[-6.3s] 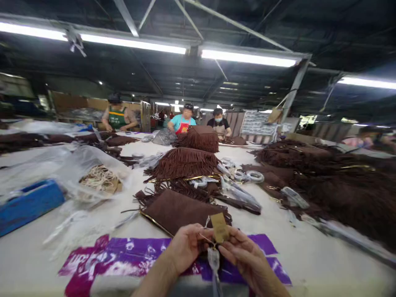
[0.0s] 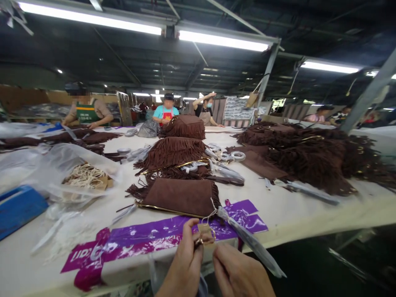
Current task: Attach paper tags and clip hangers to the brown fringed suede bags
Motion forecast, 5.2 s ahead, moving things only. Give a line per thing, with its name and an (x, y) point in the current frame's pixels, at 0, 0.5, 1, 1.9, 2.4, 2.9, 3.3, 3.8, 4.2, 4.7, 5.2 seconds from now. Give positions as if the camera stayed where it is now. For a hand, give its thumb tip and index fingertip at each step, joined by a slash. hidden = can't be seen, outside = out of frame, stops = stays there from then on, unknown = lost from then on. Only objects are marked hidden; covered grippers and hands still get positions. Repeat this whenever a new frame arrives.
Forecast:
brown fringed suede bag: (178, 197) (178, 197) (178, 197) (182, 190) (179, 190) (180, 191) (180, 191) (180, 190) (178, 184) (180, 185) (183, 188)
plastic-wrapped strap with metal clip: (200, 272) (224, 263) (239, 271) (211, 228) (213, 226) (212, 228) (212, 229) (210, 224) (208, 218) (207, 219) (210, 227)
left hand: (202, 242)/(198, 223) (214, 246)/(226, 243) (237, 225)/(255, 211) (178, 185)/(178, 189) (192, 203)/(202, 198) (193, 201)/(199, 192) (191, 201)/(199, 192) (192, 198)/(200, 192) (196, 196)/(197, 196) (203, 199)/(201, 199) (206, 203)/(205, 203)
right hand: (217, 258)/(218, 271) (219, 258)/(213, 267) (228, 252)/(220, 266) (207, 210)/(206, 214) (209, 206)/(210, 212) (210, 204)/(208, 209) (212, 204)/(207, 206) (208, 201)/(204, 204) (204, 193)/(205, 197) (207, 199)/(206, 197) (211, 199)/(211, 198)

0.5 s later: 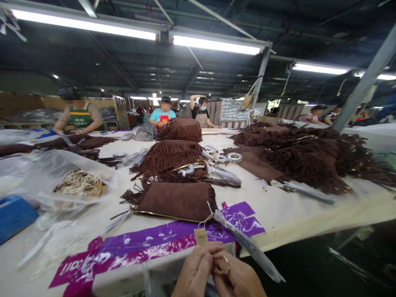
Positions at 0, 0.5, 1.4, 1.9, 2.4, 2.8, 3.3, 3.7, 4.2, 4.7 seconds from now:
brown fringed suede bag: (174, 201) (174, 201) (178, 195) (175, 194) (176, 195) (176, 195) (176, 195) (173, 188) (175, 190) (178, 192)
plastic-wrapped strap with metal clip: (220, 271) (232, 280) (207, 233) (209, 231) (209, 233) (209, 234) (206, 229) (204, 223) (203, 224) (206, 232)
left hand: (208, 253)/(221, 249) (229, 231)/(247, 215) (173, 189)/(173, 193) (188, 207)/(198, 202) (189, 205)/(195, 195) (188, 206)/(196, 196) (188, 202)/(196, 196) (192, 200)/(193, 200) (198, 204)/(197, 203) (201, 207)/(201, 208)
right hand: (214, 266)/(209, 275) (221, 260)/(213, 275) (203, 215)/(202, 219) (206, 210)/(206, 216) (207, 208)/(205, 213) (208, 207)/(204, 210) (205, 205)/(201, 208) (199, 198)/(200, 201) (202, 203)/(202, 201) (206, 203)/(207, 201)

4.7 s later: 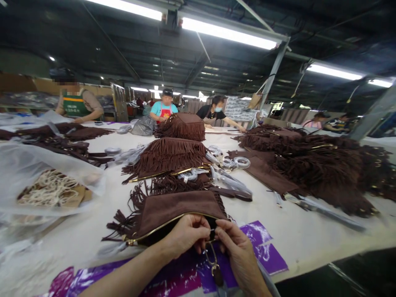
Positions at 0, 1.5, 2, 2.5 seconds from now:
brown fringed suede bag: (179, 212) (179, 212) (177, 221) (183, 224)
plastic-wrapped strap with metal clip: (217, 276) (218, 277) (204, 288) outside
left hand: (210, 235)/(209, 235) (207, 237)/(210, 238) (196, 254)/(207, 247) (164, 218)/(165, 222)
right hand: (217, 230)/(217, 224) (222, 275)/(221, 262) unknown

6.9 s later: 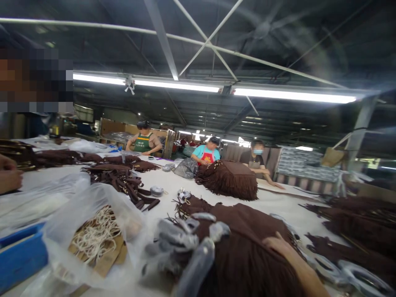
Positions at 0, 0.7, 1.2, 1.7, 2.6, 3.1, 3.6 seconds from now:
stack of brown fringed bags: (238, 252) outside (269, 293) (194, 281) outside outside outside
brown fringed suede bag: (244, 231) outside (284, 273) (195, 254) (231, 296) outside outside
right hand: (273, 260)/(263, 252) outside (310, 285)/(290, 270) (245, 262)/(237, 248) unknown

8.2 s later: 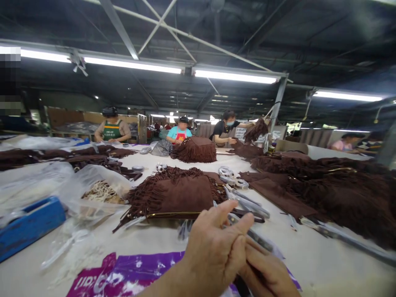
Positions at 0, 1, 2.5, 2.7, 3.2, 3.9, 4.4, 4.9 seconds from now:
plastic-wrapped strap with metal clip: (241, 285) (201, 224) (209, 219) (209, 219) (211, 221) (208, 216) (210, 220) (208, 223)
left hand: (239, 234)/(250, 214) (181, 191)/(183, 195) (194, 196)/(202, 192) (195, 198)/(204, 194) (195, 199)/(203, 189) (197, 194)/(203, 189) (202, 198)/(202, 201) (203, 207)/(204, 207)
right hand: (230, 260)/(217, 252) (199, 212)/(196, 214) (207, 202)/(206, 206) (207, 201)/(207, 206) (208, 199)/(206, 205) (204, 197)/(201, 197) (211, 199)/(210, 198) (211, 205)/(210, 209)

